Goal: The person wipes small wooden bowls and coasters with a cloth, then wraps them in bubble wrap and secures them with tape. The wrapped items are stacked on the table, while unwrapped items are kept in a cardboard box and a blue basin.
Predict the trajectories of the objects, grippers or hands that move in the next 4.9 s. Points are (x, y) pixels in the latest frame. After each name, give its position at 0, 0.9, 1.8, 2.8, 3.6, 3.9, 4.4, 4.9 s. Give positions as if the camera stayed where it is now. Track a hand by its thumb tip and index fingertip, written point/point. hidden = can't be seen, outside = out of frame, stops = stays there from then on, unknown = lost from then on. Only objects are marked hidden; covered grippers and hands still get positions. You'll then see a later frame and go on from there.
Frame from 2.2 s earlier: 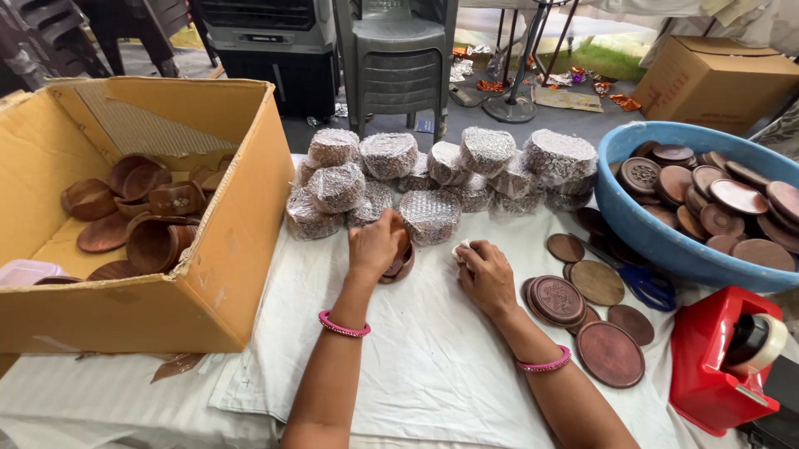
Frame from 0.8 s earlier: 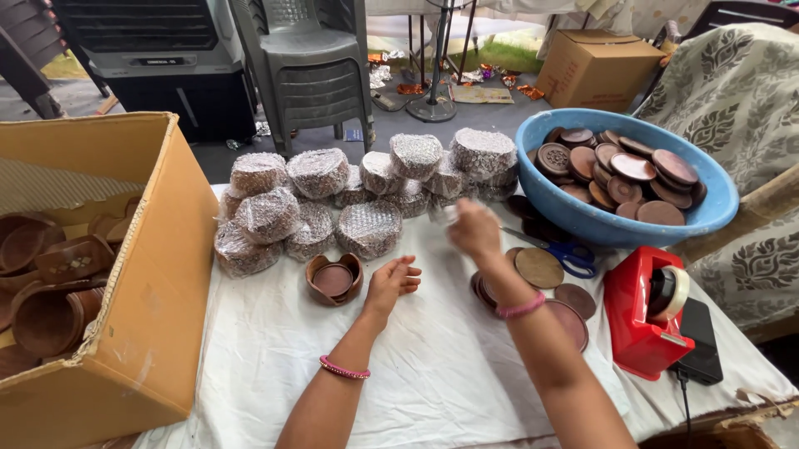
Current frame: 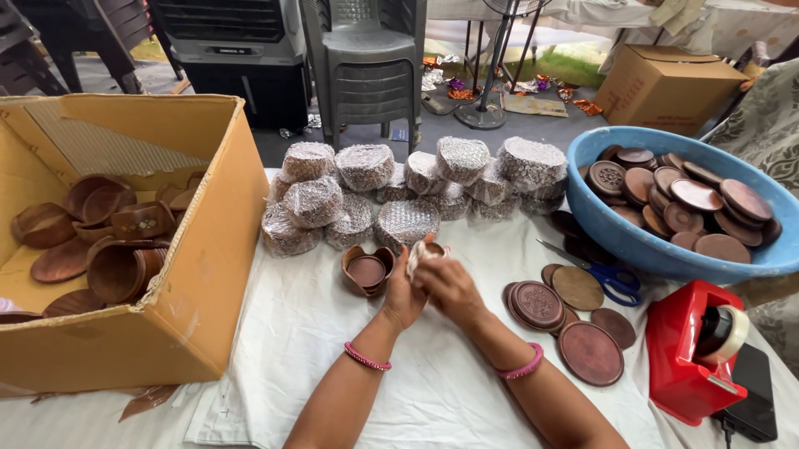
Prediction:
white wiping cloth: (418, 258) (432, 251) (424, 266) (431, 264) (441, 265) (428, 257) (432, 249) (434, 262)
light brown wooden coaster: (431, 252) (419, 263) (426, 255) (432, 258) (435, 258) (418, 268) (424, 270) (423, 257)
right hand: (425, 286)/(417, 271) (437, 275)/(432, 253) (425, 285)/(419, 263) (435, 284)/(431, 273) (426, 289)/(424, 277) (431, 287)/(428, 264) (434, 280)/(426, 265) (441, 280)/(434, 264)

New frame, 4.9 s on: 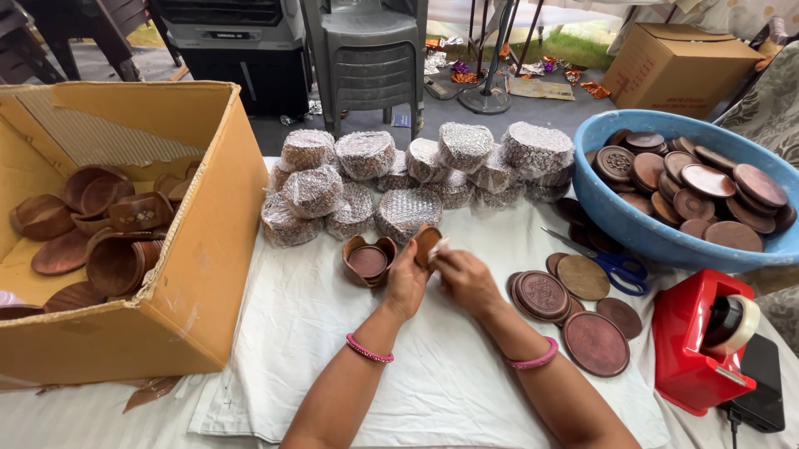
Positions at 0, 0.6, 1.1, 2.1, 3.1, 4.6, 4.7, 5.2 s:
white wiping cloth: (438, 251) (438, 256) (451, 243) (453, 251) (462, 243) (451, 255) (463, 250) (454, 260)
right hand: (445, 269)/(438, 253) (441, 283)/(436, 275) (446, 270)/(444, 260) (436, 284)/(429, 273) (447, 267)/(445, 258) (438, 288)/(424, 278) (441, 274)/(434, 274) (446, 265)/(446, 251)

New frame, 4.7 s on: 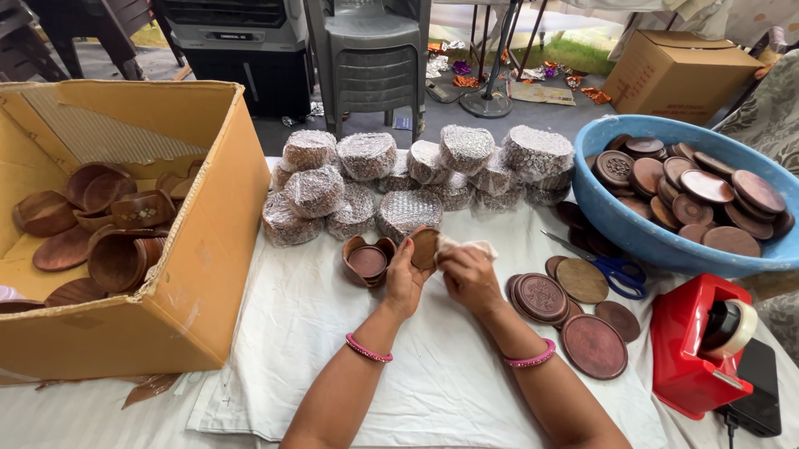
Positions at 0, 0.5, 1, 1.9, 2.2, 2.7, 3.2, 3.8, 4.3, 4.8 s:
white wiping cloth: (464, 247) (455, 257) (455, 244) (453, 249) (459, 242) (468, 250) (441, 251) (427, 264) (433, 255) (440, 246)
left hand: (407, 240)/(423, 227) (415, 241)/(424, 237) (411, 242)/(435, 228) (402, 240)/(416, 225) (409, 242)/(429, 226) (416, 242)/(421, 228) (390, 236)/(414, 224) (410, 243)/(420, 224) stops
right hand: (442, 270)/(435, 270) (447, 262)/(447, 248) (431, 274)/(425, 246) (427, 285)/(409, 259) (438, 267)/(434, 235) (441, 269)/(436, 254) (417, 295)/(400, 262) (437, 268)/(438, 261) (441, 285)/(440, 278) (432, 263)/(433, 240)

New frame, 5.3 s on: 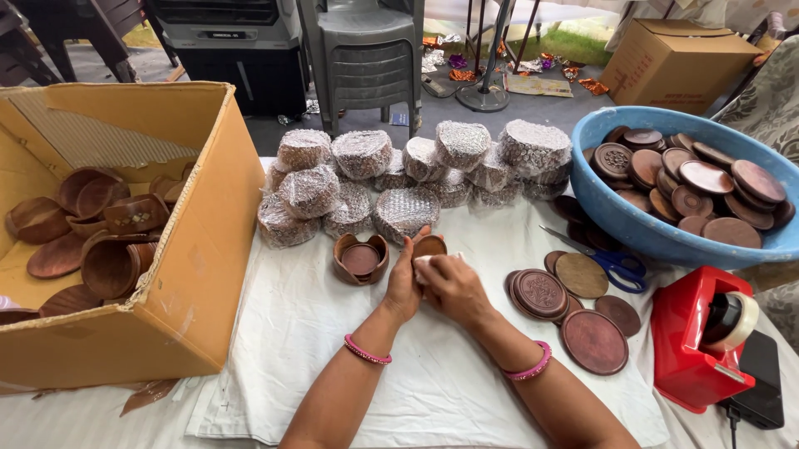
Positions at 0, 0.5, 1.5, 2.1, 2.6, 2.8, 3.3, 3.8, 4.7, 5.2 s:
white wiping cloth: (428, 263) (439, 262) (458, 259) (446, 267) (440, 270) hidden hidden hidden (425, 247) (430, 239)
light brown wooden coaster: (429, 249) (430, 250) (414, 234) (371, 254) (362, 257) stops
dark brown wooden coaster: (618, 314) (618, 314) (618, 314) (618, 314) (618, 314) (618, 314) (619, 306) (619, 301) (489, 270) (417, 253)
left hand: (404, 239)/(428, 228) (408, 240)/(431, 230) (421, 230)/(421, 220) (378, 254)/(371, 236) (429, 241)/(419, 212) (471, 273)/(467, 247) (459, 272)/(455, 260) (459, 274)/(456, 263) (397, 236)/(425, 227) (404, 240)/(423, 227)
right hand: (427, 279)/(424, 257) (424, 293)/(418, 272) (457, 263)/(460, 246) (446, 274)/(449, 257) (440, 280)/(441, 262) (474, 265)/(464, 256) (607, 306)/(638, 306) (602, 300)/(629, 303) (420, 276)/(413, 263) (428, 264)/(425, 247)

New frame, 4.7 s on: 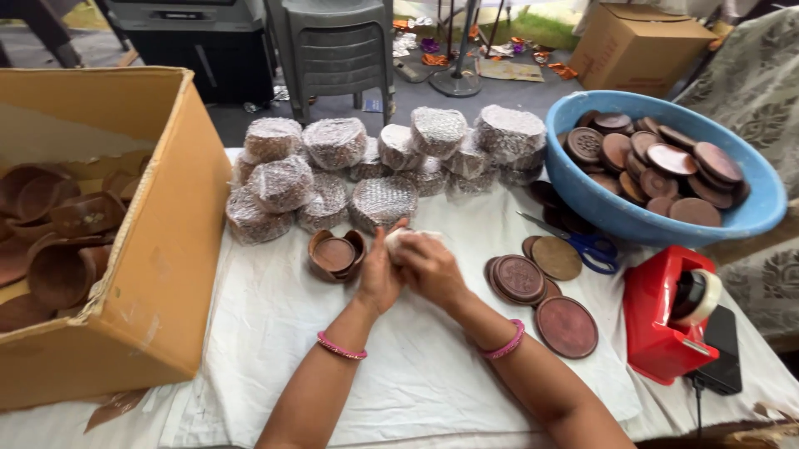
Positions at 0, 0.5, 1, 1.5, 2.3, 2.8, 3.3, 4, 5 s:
white wiping cloth: (404, 239) (410, 231) (422, 232) (404, 229) (386, 252) (394, 247) (402, 237) (415, 248) (416, 240)
dark brown wooden coaster: (474, 262) (396, 246) (401, 244) (389, 250) (398, 239) (404, 239) (394, 250) (407, 244) (402, 258)
left hand: (376, 229)/(405, 219) (383, 233)/(403, 219) (399, 234)/(410, 221) (377, 228)/(404, 218) (378, 230)/(404, 220) (387, 233)/(409, 224) (386, 231)/(408, 221) (392, 236)/(411, 225) (398, 240)/(414, 227)
right hand: (401, 270)/(394, 256) (409, 257)/(405, 240) (415, 238)/(420, 214) (398, 269)/(391, 247) (392, 273)/(386, 248) (397, 275)/(391, 253) (409, 261)/(401, 245) (401, 278)/(396, 269) (415, 264)/(412, 247)

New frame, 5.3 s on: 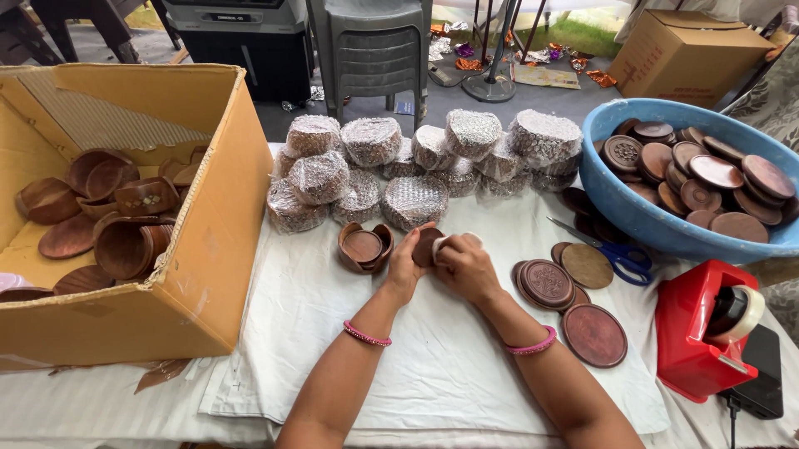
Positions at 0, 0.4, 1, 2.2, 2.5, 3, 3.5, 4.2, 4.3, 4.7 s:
white wiping cloth: (441, 247) (438, 237) (442, 239) (449, 242) (448, 240) (446, 242) (450, 238) (444, 230) (449, 229) (455, 239)
left hand: (414, 231)/(432, 222) (422, 234)/(439, 229) (423, 235)/(438, 222) (417, 233)/(436, 228) (420, 234)/(442, 229) (409, 230)/(428, 222) (420, 233)/(440, 225) (418, 231)/(436, 227) (422, 231)/(439, 226) (401, 223)/(408, 217)
right hand: (437, 271)/(439, 265) (432, 261)/(429, 248) (433, 265)/(429, 249) (438, 274)/(440, 266) (424, 278)/(420, 270) (424, 278)/(423, 268) (428, 276)/(426, 265) (441, 251)/(439, 234) (430, 260)/(427, 243) (446, 266)/(444, 253)

